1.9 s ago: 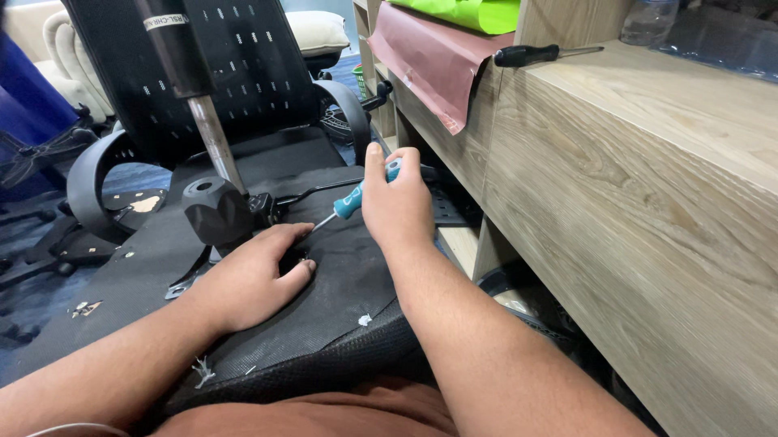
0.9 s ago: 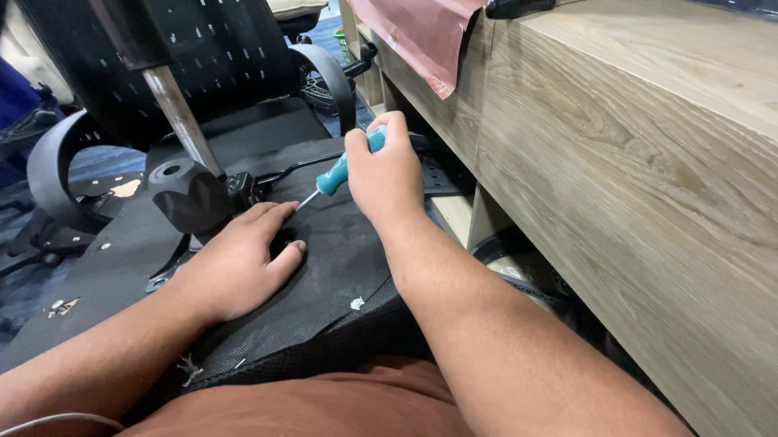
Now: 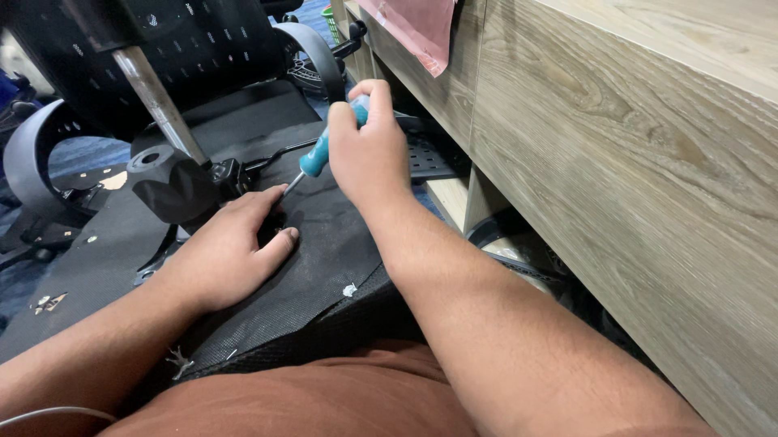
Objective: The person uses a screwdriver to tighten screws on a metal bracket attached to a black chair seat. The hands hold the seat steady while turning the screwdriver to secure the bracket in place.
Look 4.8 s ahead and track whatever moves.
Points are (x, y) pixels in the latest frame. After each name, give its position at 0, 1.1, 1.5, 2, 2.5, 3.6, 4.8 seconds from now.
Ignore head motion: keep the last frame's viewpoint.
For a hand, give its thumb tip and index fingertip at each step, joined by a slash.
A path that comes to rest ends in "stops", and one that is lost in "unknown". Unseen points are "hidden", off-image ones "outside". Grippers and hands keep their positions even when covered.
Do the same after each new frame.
right hand: (335, 104)/(352, 101) (337, 112)/(356, 104) (340, 110)/(355, 107) (347, 109)/(363, 123) (333, 107)/(354, 113) (343, 108)/(363, 116) (342, 107)/(357, 113)

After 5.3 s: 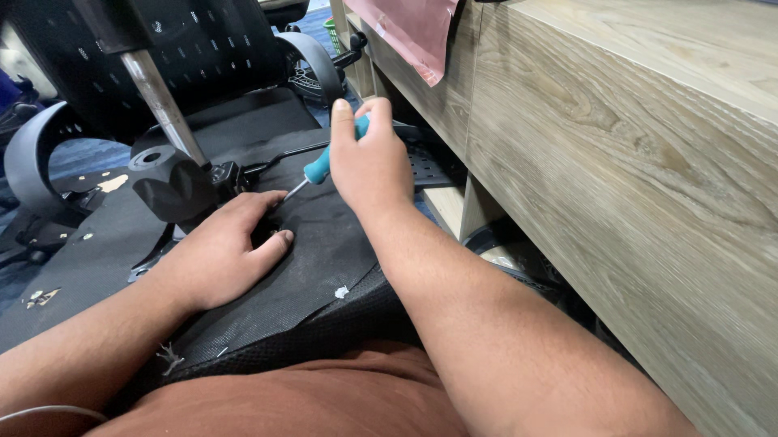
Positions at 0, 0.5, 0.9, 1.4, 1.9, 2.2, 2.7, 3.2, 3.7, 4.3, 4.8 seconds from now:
right hand: (339, 111)/(358, 118) (348, 108)/(364, 122) (335, 122)/(350, 101) (332, 118)/(359, 99) (334, 115)/(357, 114) (338, 115)/(348, 101) (347, 116)/(353, 120) (343, 112)/(357, 119) (340, 113)/(357, 118) (341, 118)/(354, 112) (346, 109)/(355, 121)

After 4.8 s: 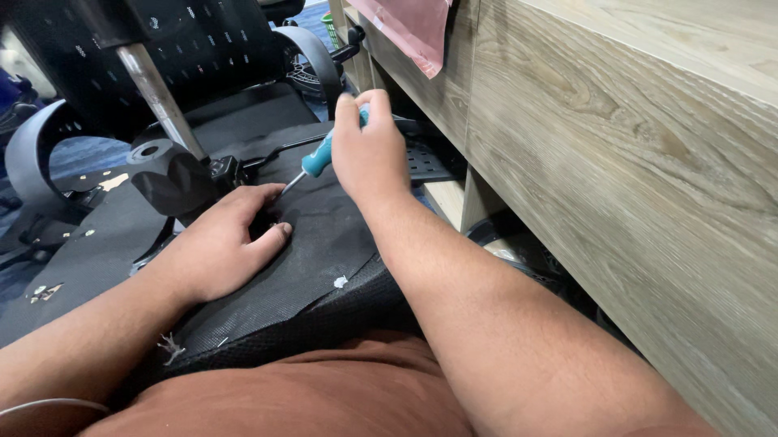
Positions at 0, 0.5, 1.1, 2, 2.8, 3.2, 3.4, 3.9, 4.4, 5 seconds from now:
teal-handled screwdriver: (316, 161) (316, 161) (313, 158) (311, 157) (318, 158) (314, 158) (315, 158) (303, 153) (291, 162) (315, 93)
left hand: (285, 230)/(280, 186) (286, 229)/(281, 186) (285, 231)/(278, 186) (286, 230)/(281, 186) (285, 232)/(281, 187) (284, 232)/(279, 186) (282, 233)/(277, 187) (276, 214)/(267, 162) (185, 300)/(221, 17) (237, 186)/outside
right hand: (341, 98)/(351, 111) (341, 97)/(355, 114) (339, 104)/(351, 105) (340, 103)/(353, 98) (338, 94)/(361, 106) (341, 108)/(354, 93) (333, 104)/(353, 104) (312, 101)/(336, 85) (287, 92)/(315, 80) (282, 93)/(312, 78)

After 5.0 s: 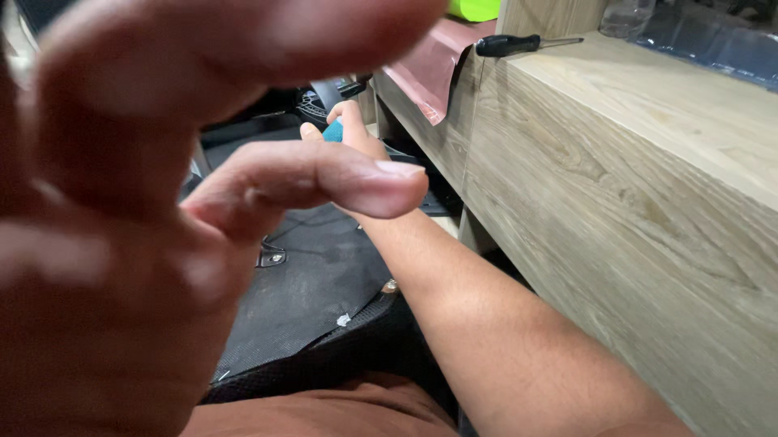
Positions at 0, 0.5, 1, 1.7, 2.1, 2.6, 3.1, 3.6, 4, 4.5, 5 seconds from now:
teal-handled screwdriver: (331, 135) (333, 138) (338, 142) (305, 184) (298, 176) (288, 175) (289, 176) (293, 176) stops
left hand: (294, 240)/(286, 68) (282, 271)/(255, 159) (270, 204)/(201, 107) (299, 208)/(215, 21) (287, 212)/(244, 142) (294, 250)/(278, 191) (292, 251)/(278, 197) (293, 255)/(282, 199) (295, 255)/(282, 203) stops
right hand: (302, 134)/(329, 121) (305, 132)/(335, 120) (307, 132)/(341, 124) (307, 130)/(329, 108) (315, 132)/(320, 123) (290, 117)/(304, 104) (282, 120)/(303, 107) (290, 116)/(314, 117) (290, 122)/(314, 125) (287, 122)/(309, 123) (295, 127)/(309, 120)

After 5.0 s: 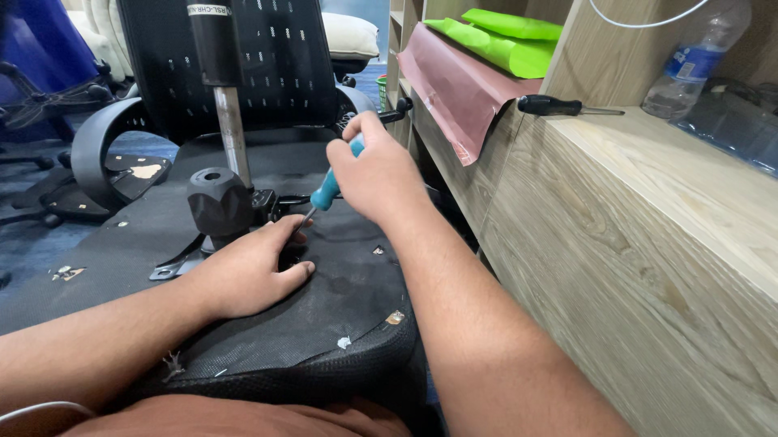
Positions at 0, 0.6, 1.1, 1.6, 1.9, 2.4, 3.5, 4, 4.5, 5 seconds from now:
right hand: (335, 145)/(350, 139) (326, 139)/(344, 137) (326, 142)/(342, 131) (326, 134)/(341, 138) (331, 143)/(344, 138) (330, 139)/(350, 145) (316, 154)/(341, 126) (324, 153)/(345, 141) (322, 145)/(346, 145) (331, 146)/(352, 152)

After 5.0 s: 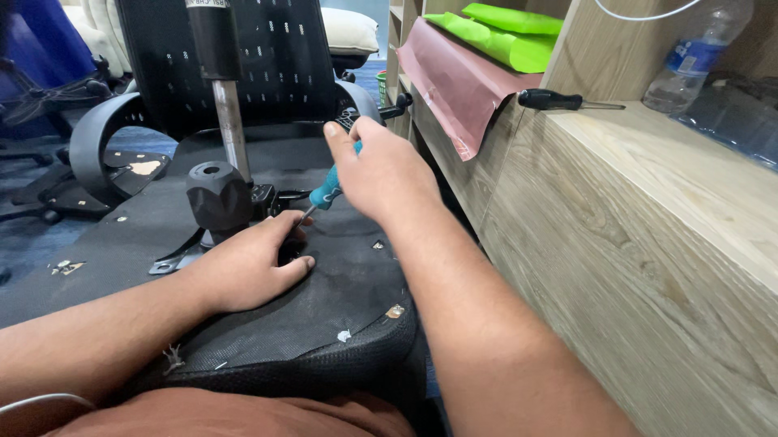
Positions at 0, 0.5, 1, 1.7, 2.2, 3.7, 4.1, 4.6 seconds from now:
right hand: (333, 142)/(353, 147) (328, 153)/(355, 142) (330, 159)/(348, 146) (334, 146)/(355, 152) (329, 153)/(344, 135) (340, 145)/(357, 156) (339, 146)/(355, 153) (334, 153)/(349, 136)

